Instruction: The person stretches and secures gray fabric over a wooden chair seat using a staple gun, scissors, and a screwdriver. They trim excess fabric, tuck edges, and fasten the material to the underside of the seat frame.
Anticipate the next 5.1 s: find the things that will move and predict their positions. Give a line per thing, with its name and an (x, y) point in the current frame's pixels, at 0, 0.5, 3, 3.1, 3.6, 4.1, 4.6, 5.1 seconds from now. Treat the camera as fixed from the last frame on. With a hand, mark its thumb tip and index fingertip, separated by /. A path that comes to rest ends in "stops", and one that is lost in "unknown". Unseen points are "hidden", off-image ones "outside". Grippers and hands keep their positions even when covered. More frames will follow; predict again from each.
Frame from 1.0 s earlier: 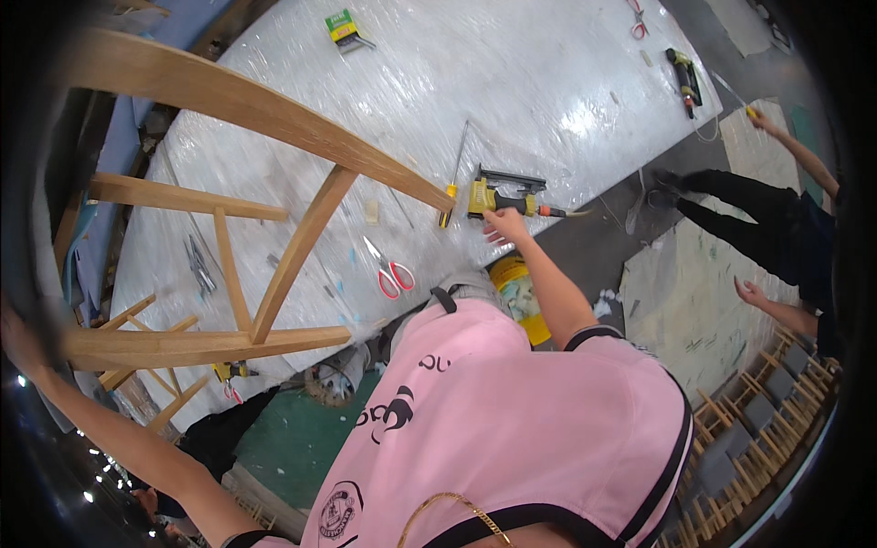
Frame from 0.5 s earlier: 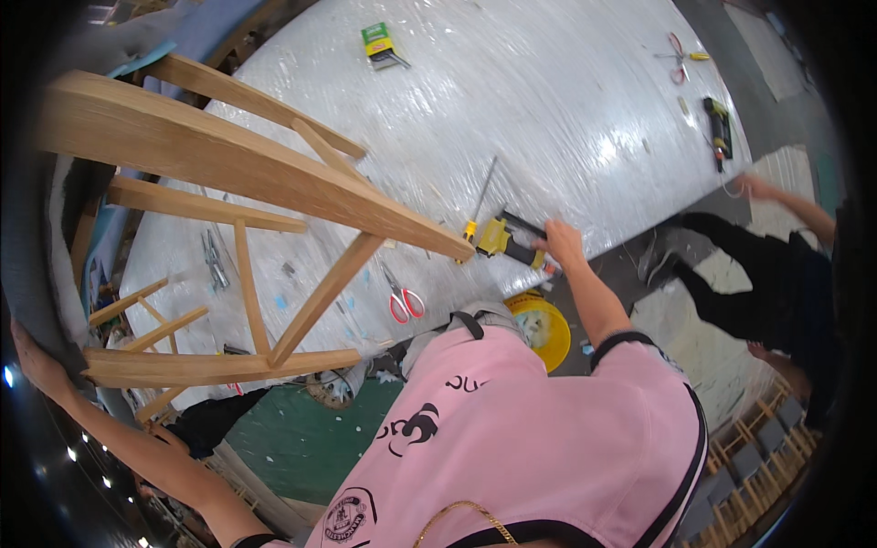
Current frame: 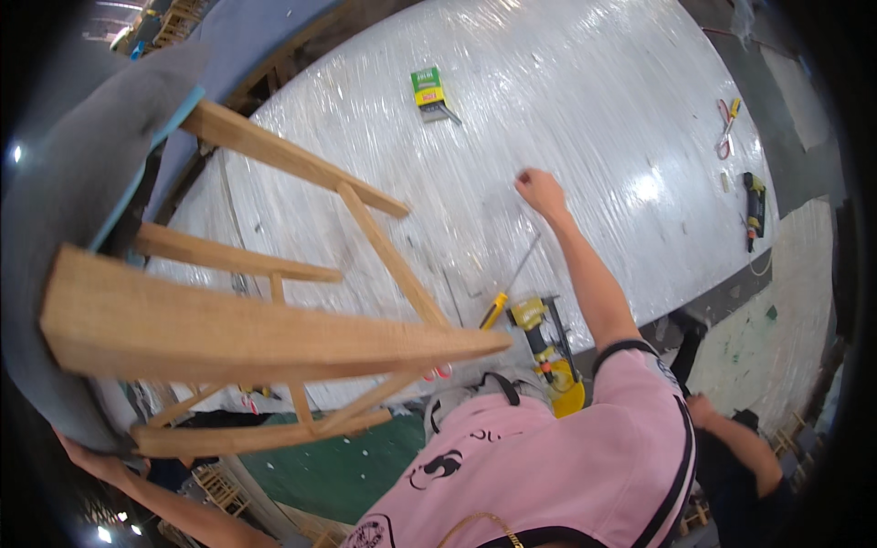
wooden chair with gray seat: (164, 260) (155, 252) (192, 262) (183, 267) (183, 321) (194, 314) (192, 341) (163, 387)
yellow and black staple gun: (540, 329) (540, 329) (540, 329) (540, 329) (540, 329) (542, 328) (555, 330) (555, 312)
strip of staples: (452, 116) (452, 116) (569, 324) (566, 323) (553, 323) hidden hidden hidden
left hand: (64, 437)/(54, 411) (65, 460)/(63, 438) (50, 385)/(39, 362) (49, 379)/(39, 354) (58, 404)/(46, 374) (62, 393)/(50, 366) (64, 398)/(54, 370) (68, 408)/(57, 379)
right hand: (516, 186)/(522, 182) (472, 140)/(475, 139) (566, 321)/(567, 316) (560, 319)/(563, 316) (554, 310)/(562, 313) (557, 354)/(568, 351) (569, 323)/(576, 315) (555, 283)/(563, 276)

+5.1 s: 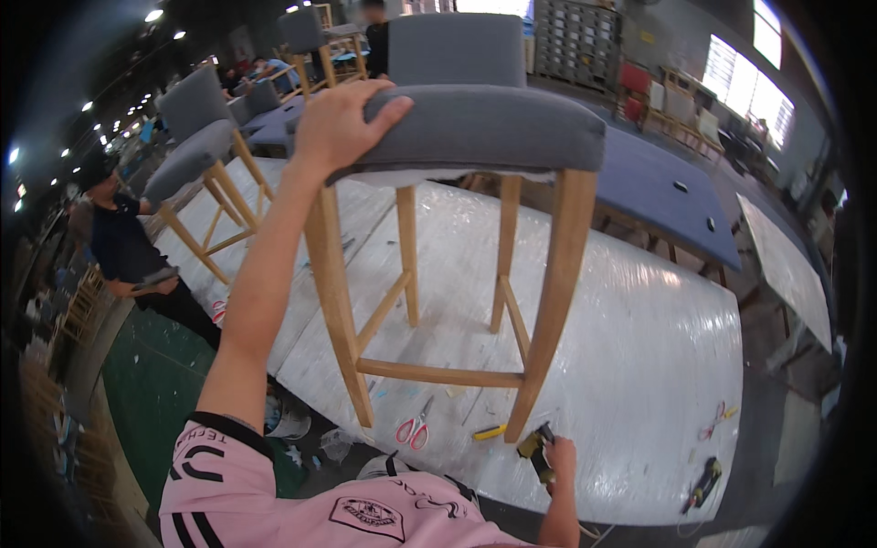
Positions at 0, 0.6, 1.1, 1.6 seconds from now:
wooden chair with gray seat: (449, 205) (411, 209) (417, 223) (405, 212)
yellow and black staple gun: (541, 453) (557, 463) (565, 465) (599, 503)
left hand: (408, 105)/(386, 87) (413, 110)/(386, 93) (411, 130)/(386, 105) (377, 90)/(377, 94)
right hand: (547, 443)/(553, 444) (544, 467)/(543, 469) (571, 451)/(558, 453) (606, 511)/(617, 485)

